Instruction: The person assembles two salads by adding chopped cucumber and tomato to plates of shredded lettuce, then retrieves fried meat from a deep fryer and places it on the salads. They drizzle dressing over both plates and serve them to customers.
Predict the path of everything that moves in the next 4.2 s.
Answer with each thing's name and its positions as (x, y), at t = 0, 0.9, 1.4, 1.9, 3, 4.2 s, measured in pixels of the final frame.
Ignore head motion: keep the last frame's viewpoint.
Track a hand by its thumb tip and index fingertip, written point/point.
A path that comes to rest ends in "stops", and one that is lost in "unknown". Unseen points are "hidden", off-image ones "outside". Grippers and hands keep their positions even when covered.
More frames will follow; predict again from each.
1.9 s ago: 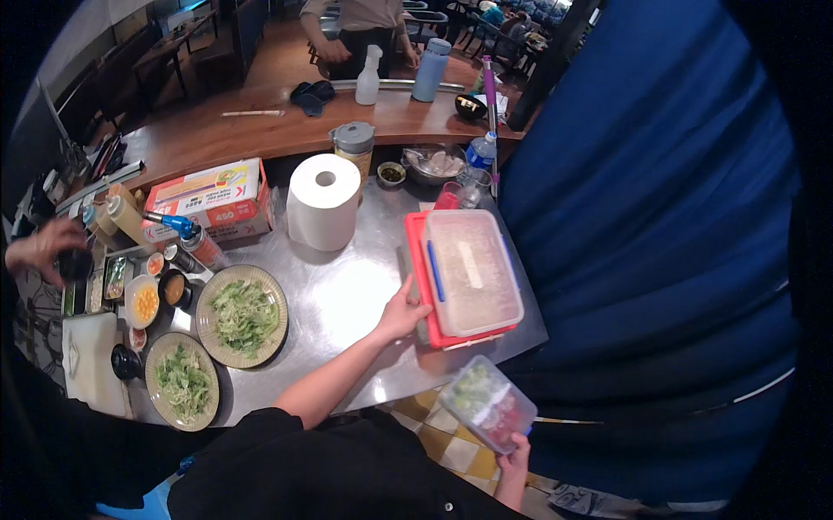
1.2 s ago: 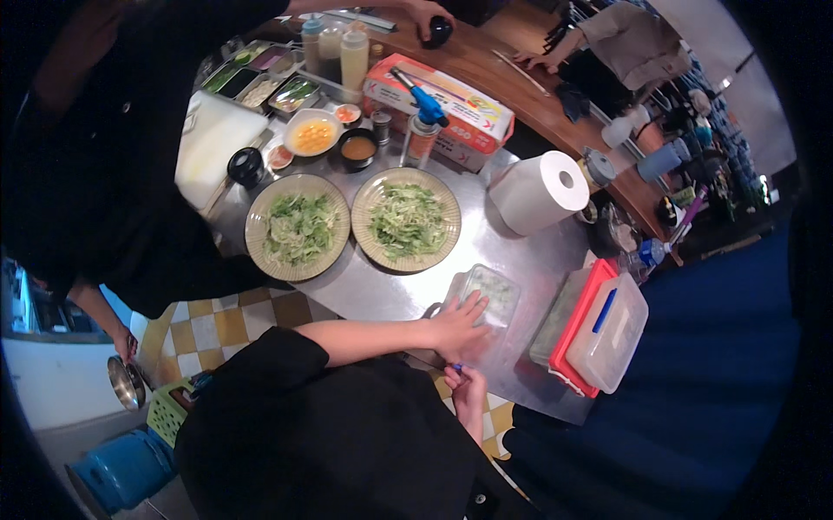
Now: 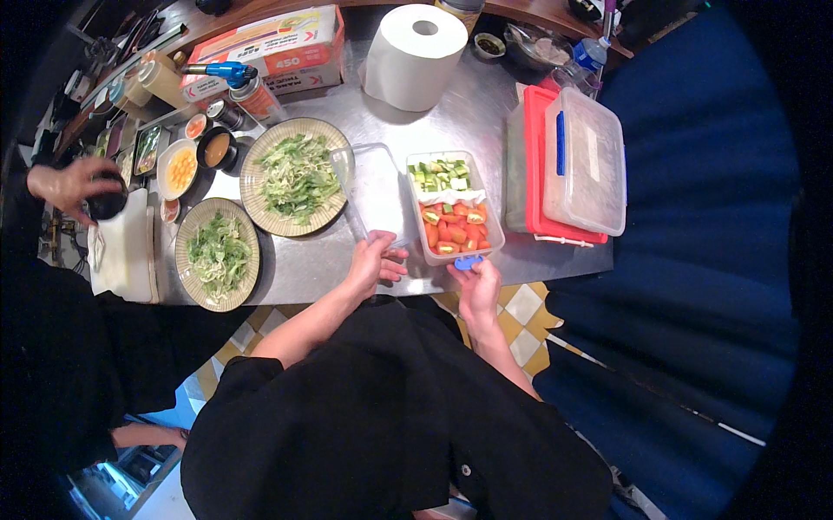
clear plastic tub of chopped cucumber and tomato: (453, 208) (397, 211) stops
left hand: (390, 244)/(393, 239) (391, 187)/(388, 184) (396, 185)/(392, 184) (285, 204)/(278, 200) (258, 263)/(249, 256) (317, 250)/(312, 228)
right hand: (476, 261)/(466, 259) (406, 183)/(401, 172) (405, 192)/(402, 173) (411, 190)/(405, 183) (332, 158)/(327, 145) (331, 107)/(331, 104)

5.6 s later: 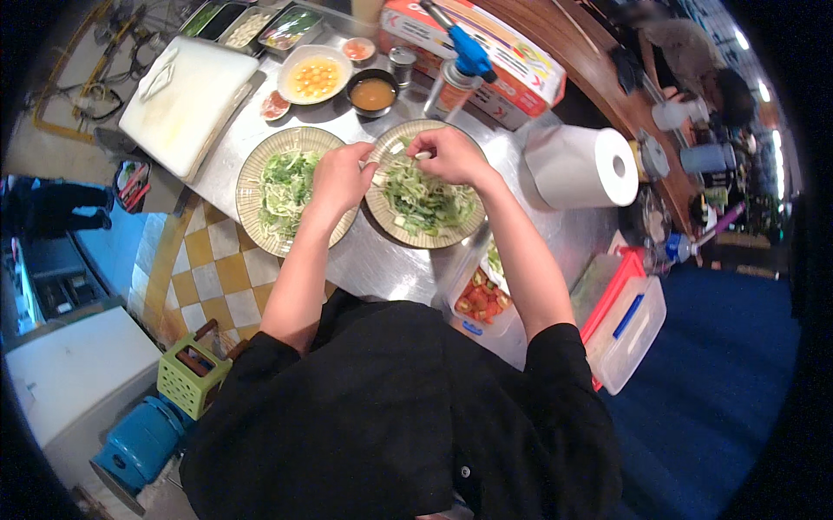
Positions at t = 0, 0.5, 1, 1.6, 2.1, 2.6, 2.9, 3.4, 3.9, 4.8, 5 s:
left hand: (371, 165)/(370, 153) (279, 199)/(276, 191) (431, 259)/(433, 245) (433, 285)/(435, 273) (487, 308)/(484, 299) (498, 314)/(499, 303) (513, 303)/(518, 295) (517, 301)/(524, 294) (352, 285)/(352, 274) (240, 248)/(230, 239) (227, 233)/(220, 228)
right hand: (424, 165)/(415, 154) (432, 140)/(429, 130) (499, 254)/(505, 239) (494, 261)/(493, 250) (512, 259)/(516, 253) (492, 215)/(498, 209) (356, 219)/(356, 209) (347, 203)/(345, 191) (342, 170)/(341, 162) (309, 132)/(309, 129) (299, 140)/(289, 123)

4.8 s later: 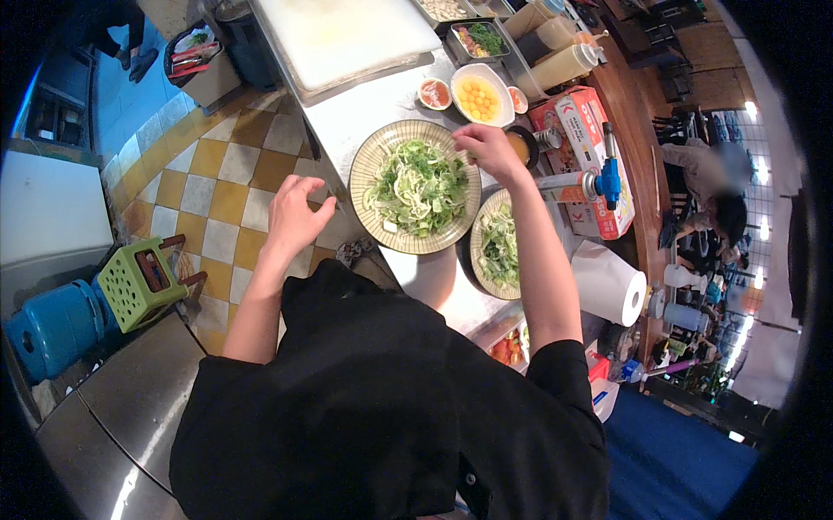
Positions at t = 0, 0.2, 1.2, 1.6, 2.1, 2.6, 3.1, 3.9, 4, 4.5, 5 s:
cherry tomato half: hidden hidden hidden hidden hidden hidden hidden (514, 334) (518, 312) (513, 277) (513, 277)
cherry tomato half: hidden hidden hidden hidden hidden hidden hidden (496, 306) (481, 267) (476, 242) (483, 245)
left hand: (329, 200)/(319, 184) (329, 178)/(319, 167) (354, 179)/(355, 170) (365, 178)/(375, 164) (376, 154)/(383, 146) (362, 141)/(366, 116) (433, 279)/(455, 269) (491, 307)/(489, 300) (479, 269)/(473, 262) (474, 240)/(474, 225) (476, 243)/(476, 238)
right hand: (456, 142)/(453, 138) (439, 141)/(435, 118) (371, 155)/(370, 152) (408, 145)/(396, 133) (419, 137)/(409, 125) (488, 136)/(480, 128) (547, 336)/(549, 328) (513, 340)/(514, 335) (516, 315)/(519, 312) (540, 323)/(545, 321) (497, 343)/(504, 342)

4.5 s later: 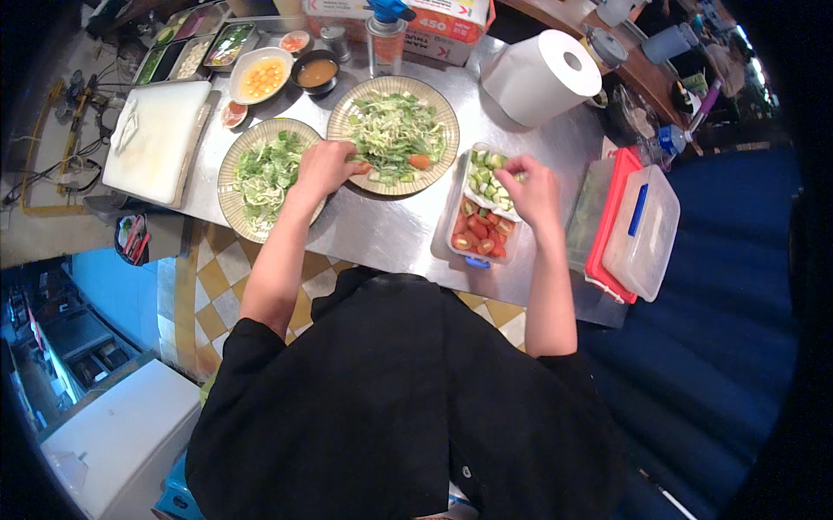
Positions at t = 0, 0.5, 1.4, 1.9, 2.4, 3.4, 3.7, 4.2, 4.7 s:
cherry tomato half: hidden (479, 220) (425, 112) stops
cherry tomato half: hidden hidden hidden hidden (468, 227) (358, 115) stops
cherry tomato half: hidden hidden hidden hidden hidden (335, 234) (254, 220) (265, 220) (265, 220)
cherry tomato half: hidden hidden hidden hidden hidden hidden (464, 236) (444, 227) (386, 212)
left hand: (362, 166)/(354, 155) (365, 167)/(362, 163) (469, 236)/(463, 233) (467, 235)/(464, 228) (467, 219)/(464, 210) (325, 220)/(330, 221) (260, 224)/(251, 223) (355, 223)/(348, 200) (335, 201)/(331, 196)
right hand: (492, 176)/(501, 168) (478, 229)/(487, 221) (425, 113)/(429, 108) (490, 238)/(492, 228) (471, 230)/(477, 222) (402, 216)/(410, 202) (468, 246)/(464, 236) (454, 229)/(452, 230) (463, 218)/(471, 211)

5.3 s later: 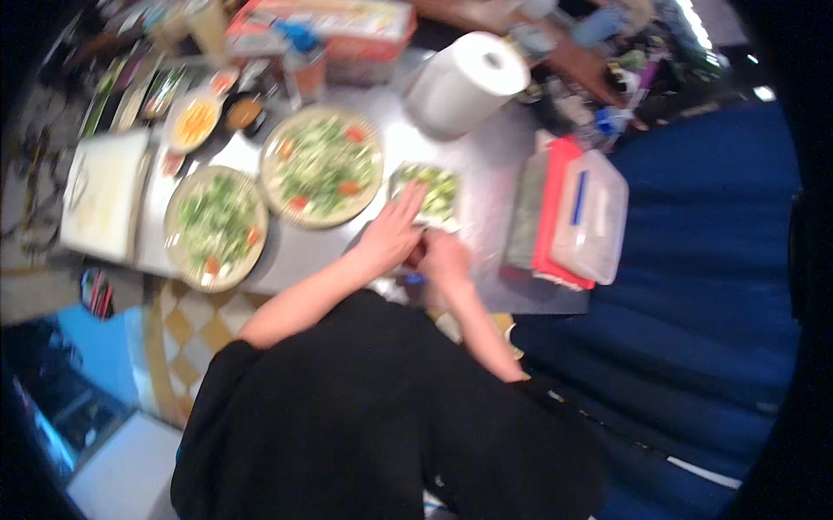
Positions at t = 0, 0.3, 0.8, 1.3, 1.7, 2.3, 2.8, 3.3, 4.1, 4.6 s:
clear plastic tub of chopped cucumber and tomato: (423, 217) (423, 217) (423, 217) (423, 217) (423, 217) (423, 217) (439, 211) (430, 221) stops
clear plastic tub lid: hidden hidden hidden hidden hidden hidden (412, 240) (394, 230) (441, 215) (437, 215)
cherry tomato half: hidden hidden (371, 242) (180, 272) (174, 225) (179, 227) stops
cherry tomato half: hidden hidden (417, 237) (435, 228) (277, 172) (214, 180) stops
left hand: (406, 240)/(406, 230) (409, 234)/(407, 221) (366, 247)/(367, 234) (188, 276)/(180, 269) (178, 229)/(177, 225) (210, 230)/(204, 218) (416, 240)/(406, 232) (386, 245)/(394, 247) (417, 239)/(398, 199) (431, 232)/(409, 194)
right hand: (416, 251)/(423, 243) (417, 245)/(427, 239) (427, 239)/(428, 228) (433, 228)/(443, 222) (284, 178)/(283, 159) (284, 120)/(283, 108) (459, 239)/(457, 233) (477, 242)/(474, 243) (453, 248)/(474, 228) (464, 244)/(481, 221)

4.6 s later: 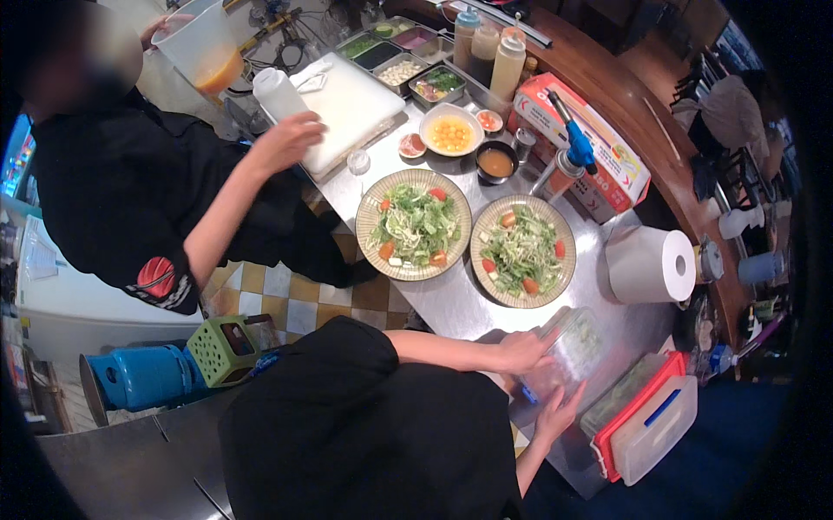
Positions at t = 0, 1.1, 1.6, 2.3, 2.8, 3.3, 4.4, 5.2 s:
clear plastic tub of chopped cucumber and tomato: (561, 355) (548, 343) (659, 456) (667, 438) (667, 438) (667, 438) hidden hidden
clear plastic tub lid: (565, 354) (555, 345) (666, 459) (674, 441) (674, 441) (674, 441) hidden hidden
beige ribbed plate of lettuce: (523, 251) (523, 251) (523, 251) (526, 252) (554, 344) (553, 353) hidden hidden
beige ribbed plate of lettuce: (414, 224) (414, 224) (414, 224) (418, 222) (466, 257) (493, 258) hidden hidden
left hand: (552, 362)/(560, 324) (525, 346)/(534, 303) (483, 373)/(491, 366) (370, 236)/(373, 224) (418, 268)/(424, 255) (347, 334)/(349, 320) (211, 261)/(216, 264) (164, 180)/(170, 181)
right hand: (562, 388)/(586, 380) (526, 376)/(545, 372) (638, 512)/(649, 492) (537, 290)/(539, 281) (551, 385)/(561, 376) (423, 377)/(424, 369) (253, 206)/(260, 205) (188, 143)/(192, 143)

